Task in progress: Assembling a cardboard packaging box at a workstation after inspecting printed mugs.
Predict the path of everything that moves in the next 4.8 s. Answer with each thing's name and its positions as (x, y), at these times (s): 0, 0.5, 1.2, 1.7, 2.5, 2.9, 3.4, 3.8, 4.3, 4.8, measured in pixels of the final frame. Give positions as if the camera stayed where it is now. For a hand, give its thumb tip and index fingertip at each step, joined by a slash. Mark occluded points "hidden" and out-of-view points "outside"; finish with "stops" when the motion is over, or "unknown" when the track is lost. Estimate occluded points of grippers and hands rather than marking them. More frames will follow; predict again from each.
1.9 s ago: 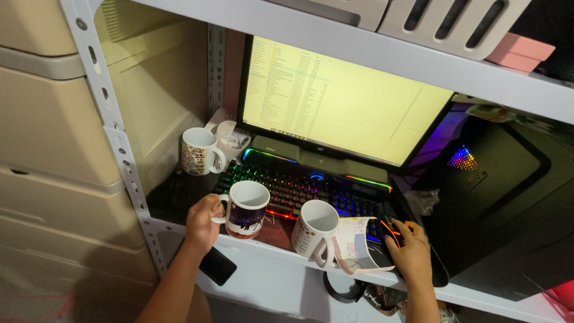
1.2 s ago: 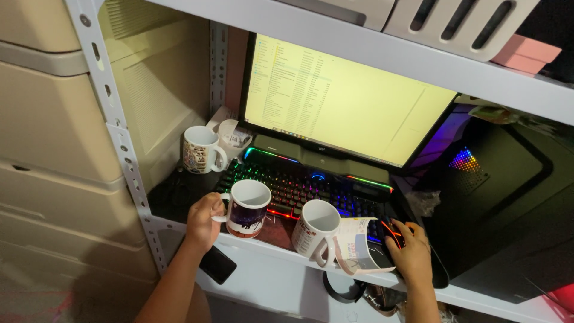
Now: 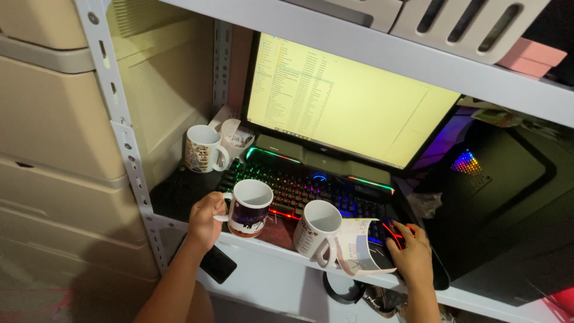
right hand: (389, 239)/(394, 222) (390, 240)/(399, 219) (391, 237)/(400, 222) (393, 237)/(402, 221) (391, 236)/(406, 219) (391, 236)/(403, 223) stops

